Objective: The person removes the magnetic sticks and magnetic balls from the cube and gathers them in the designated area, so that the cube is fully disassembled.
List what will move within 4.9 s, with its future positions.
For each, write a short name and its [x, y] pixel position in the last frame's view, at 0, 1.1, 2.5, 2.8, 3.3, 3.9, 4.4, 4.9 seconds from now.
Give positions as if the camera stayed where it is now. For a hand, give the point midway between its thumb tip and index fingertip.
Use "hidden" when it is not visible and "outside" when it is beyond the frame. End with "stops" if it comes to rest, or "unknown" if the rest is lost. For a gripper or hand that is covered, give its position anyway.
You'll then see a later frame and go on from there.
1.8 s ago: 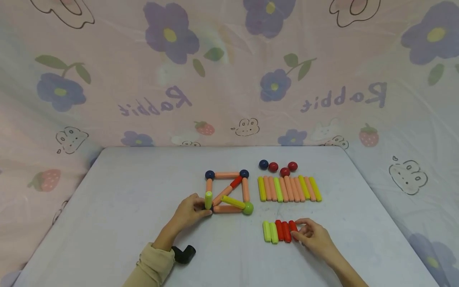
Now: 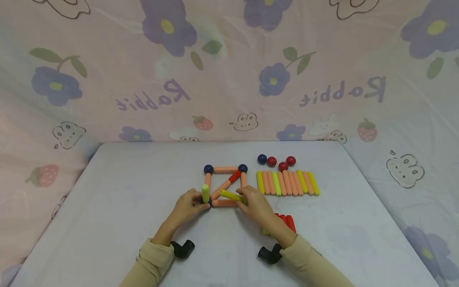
long yellow magnetic stick: [231, 195] [235, 192] [254, 190] [276, 184] [317, 180] [326, 184] [321, 185] [319, 184]
right hand: [238, 199] [240, 198] [258, 200] [279, 198] [320, 192] [331, 193] [328, 192] [327, 190]

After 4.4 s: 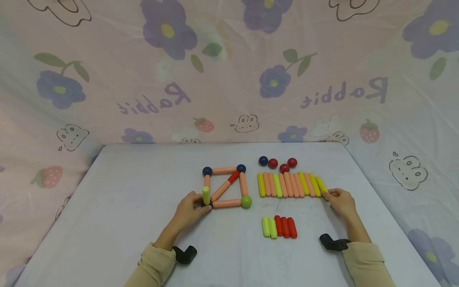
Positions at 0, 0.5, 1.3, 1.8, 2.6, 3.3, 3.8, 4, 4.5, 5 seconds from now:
long light green magnetic stick: [206, 195] [206, 195] [206, 195] [206, 195] [207, 199] [208, 198] [211, 196] [213, 197] [227, 195] [247, 193]
right hand: [330, 194] [328, 192] [330, 194] [282, 201] [208, 202] [206, 205] [210, 203] [212, 204] [222, 206] [246, 208]

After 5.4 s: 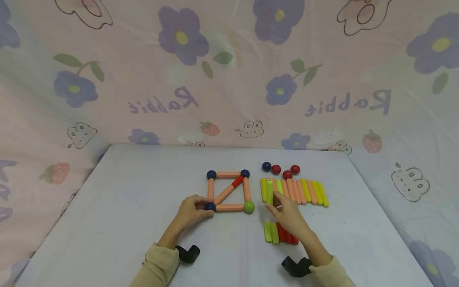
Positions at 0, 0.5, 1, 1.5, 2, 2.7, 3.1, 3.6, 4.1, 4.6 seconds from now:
long light green magnetic stick: [270, 191] [291, 193] [311, 193] [325, 191] [330, 194] stops
right hand: [269, 205] [293, 205] [315, 204] [331, 200] [337, 200] [336, 200] [331, 198] [296, 203] [265, 209] [247, 209]

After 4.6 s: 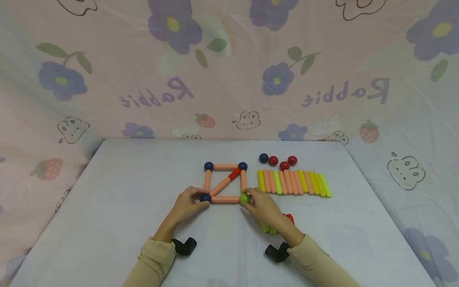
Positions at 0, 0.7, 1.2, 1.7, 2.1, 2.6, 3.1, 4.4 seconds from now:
green magnetic ball: [245, 199] [243, 200] [244, 200] [243, 200] [243, 198] [243, 198] [245, 198] [293, 166]
right hand: [244, 200] [240, 202] [255, 204] [241, 200] [240, 200] [241, 200] [243, 202] [293, 164]

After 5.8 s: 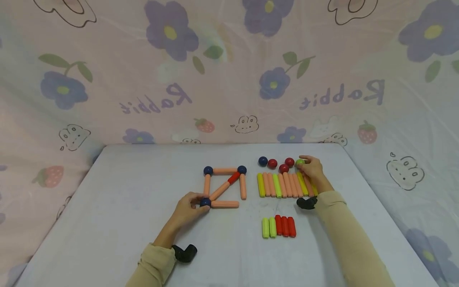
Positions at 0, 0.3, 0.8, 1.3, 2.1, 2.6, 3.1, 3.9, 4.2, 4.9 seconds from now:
long pink magnetic stick: [225, 204] [225, 204] [225, 204] [225, 204] [223, 204] [221, 204] [221, 204] [241, 201] [254, 199] [293, 185]
right hand: [302, 161] [303, 161] [302, 159] [274, 175] [221, 203] [215, 206] [215, 204] [232, 200] [249, 196] [289, 183]

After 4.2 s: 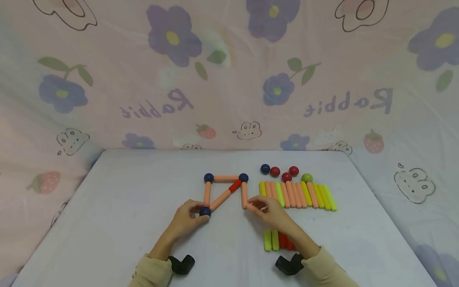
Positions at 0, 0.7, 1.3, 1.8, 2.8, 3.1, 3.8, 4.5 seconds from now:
long pink magnetic stick: [256, 210] [296, 195] [330, 201] [337, 196] stops
right hand: [250, 206] [293, 193] [327, 187] [336, 185] [337, 186] [325, 187] [275, 186] [247, 186]

